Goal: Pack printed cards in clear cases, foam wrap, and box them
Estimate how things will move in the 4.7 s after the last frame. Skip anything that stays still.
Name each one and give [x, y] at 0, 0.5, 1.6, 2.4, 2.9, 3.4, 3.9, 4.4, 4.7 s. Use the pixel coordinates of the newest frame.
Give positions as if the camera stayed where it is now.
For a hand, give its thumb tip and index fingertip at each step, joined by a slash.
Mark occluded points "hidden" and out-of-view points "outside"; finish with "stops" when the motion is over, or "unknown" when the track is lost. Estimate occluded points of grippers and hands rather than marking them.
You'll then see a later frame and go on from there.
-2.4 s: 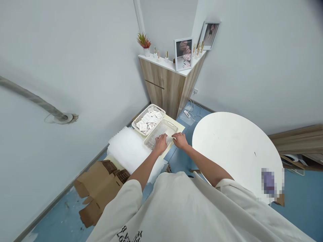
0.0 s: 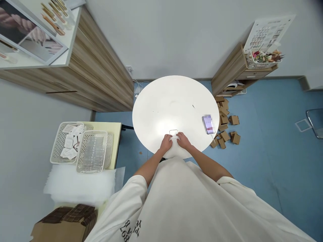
left hand: [170, 141]/[172, 137] [170, 139]/[170, 134] [170, 134]/[169, 131] [170, 137]/[164, 132] [168, 142]/[166, 136] [166, 142]/[165, 136] [142, 144]/[141, 140] [94, 154]/[95, 149] [67, 153]/[68, 149]
right hand: [179, 139]/[176, 135] [177, 138]/[176, 134] [176, 136]/[174, 137] [177, 136]/[174, 136] [179, 138]/[178, 137] [178, 138]/[175, 136] [153, 138]/[150, 137] [106, 149]/[103, 149] [87, 149]/[84, 149]

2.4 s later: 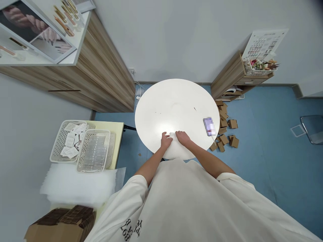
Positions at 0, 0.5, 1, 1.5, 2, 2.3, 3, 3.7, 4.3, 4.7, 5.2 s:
small printed card: hidden hidden hidden hidden hidden hidden [63, 150] [106, 134] [165, 137] [178, 139] [177, 138]
left hand: [172, 138]/[167, 132] [170, 143]/[168, 137] [169, 142]/[167, 136] [145, 144]/[144, 140] [97, 152]/[99, 148] [69, 151]/[70, 147] [68, 151]/[66, 149] [106, 134]/[106, 131] [162, 135]/[162, 134] [171, 141]/[171, 138] [173, 141]/[172, 137]
right hand: [179, 137]/[176, 137] [181, 139]/[180, 138] [180, 139]/[177, 136] [156, 138]/[153, 137] [110, 147]/[106, 147] [90, 147]/[87, 148] [89, 146]/[87, 146] [112, 134]/[115, 132] [170, 135]/[169, 134] [181, 139]/[181, 139] [181, 139]/[180, 137]

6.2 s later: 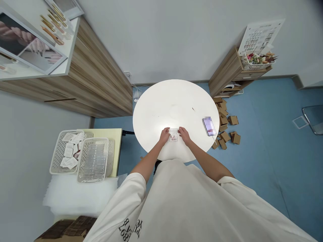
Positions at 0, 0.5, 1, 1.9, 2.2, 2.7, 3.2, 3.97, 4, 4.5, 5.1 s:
small clear plastic case: [174, 135] [173, 138] [169, 138] [153, 135] stops
small printed card: [174, 138] [173, 139] [168, 138] [153, 135] stops
white foam wrap sheet: [81, 195] [81, 195] [81, 195] [81, 195] [81, 195] [81, 195] [86, 191] [86, 196] [87, 195] [128, 169] [160, 144]
left hand: [169, 135]/[169, 129] [168, 148]/[171, 141] [164, 154]/[169, 145] [146, 161]/[147, 150] [144, 177]/[145, 167] [124, 202]/[125, 190] [102, 214]/[103, 202] [103, 209]/[106, 199] [104, 208]/[107, 198] [133, 178]/[134, 167] [157, 156]/[156, 150]
right hand: [180, 129]/[179, 128] [178, 143]/[176, 139] [172, 151]/[171, 142] [157, 154]/[158, 146] [153, 166]/[152, 160] [138, 190]/[136, 185] [112, 206]/[111, 200] [112, 200]/[109, 193] [115, 197]/[112, 189] [156, 156]/[155, 148] [185, 137]/[184, 131]

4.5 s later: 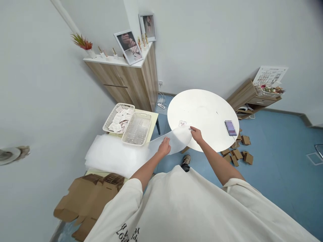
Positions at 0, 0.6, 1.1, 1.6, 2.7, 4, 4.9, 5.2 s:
small clear plastic case: [183, 124] [183, 124] [183, 124] [183, 124] [186, 124] [196, 130] [197, 131] [196, 135]
small printed card: [183, 124] [183, 124] [183, 124] [183, 124] [186, 124] [196, 130] hidden hidden
white foam wrap sheet: [160, 144] [187, 132] [187, 131] [199, 121] [196, 125] [197, 123] stops
left hand: [169, 146]/[170, 138] [186, 138]/[185, 134] [187, 133]/[187, 126] [196, 123]/[198, 117] [188, 125]/[187, 119] [196, 124]/[195, 122] [195, 131]/[197, 128] [196, 135]/[197, 132]
right hand: [192, 132]/[190, 127] [212, 128]/[210, 124] [205, 133]/[202, 130] [210, 137]/[208, 135] [204, 138]/[200, 136] [204, 129]/[202, 130] [204, 132]/[200, 129] [202, 135]/[198, 133]

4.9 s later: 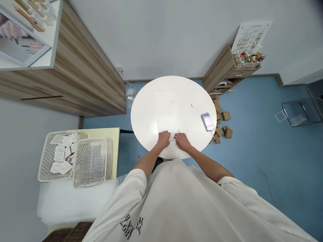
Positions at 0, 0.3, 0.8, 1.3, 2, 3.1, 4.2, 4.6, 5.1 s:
right hand: [178, 141]/[173, 138] [176, 145]/[172, 144] [173, 139]/[171, 137] [173, 137]/[172, 134] [175, 146]/[170, 140] [176, 143]/[175, 135] [179, 137]/[184, 134] [179, 136]/[180, 135] [175, 138]/[173, 137]

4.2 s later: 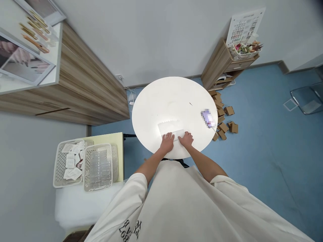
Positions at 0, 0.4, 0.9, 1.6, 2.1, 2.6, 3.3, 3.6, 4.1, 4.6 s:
left hand: [171, 143]/[174, 135] [170, 148]/[175, 140] [167, 147]/[173, 140] [166, 139]/[160, 138] [169, 138]/[166, 138] [170, 138]/[171, 136] [169, 143]/[172, 134] [170, 142]/[174, 133] [170, 143]/[172, 133] [170, 143]/[171, 138]
right hand: [180, 136]/[185, 133] [180, 135]/[181, 133] [176, 137]/[174, 136] [175, 139]/[172, 134] [175, 139]/[172, 133] [176, 140]/[173, 133] [179, 142]/[172, 136] [179, 143]/[172, 136] [177, 140]/[172, 135] [176, 141]/[172, 138]

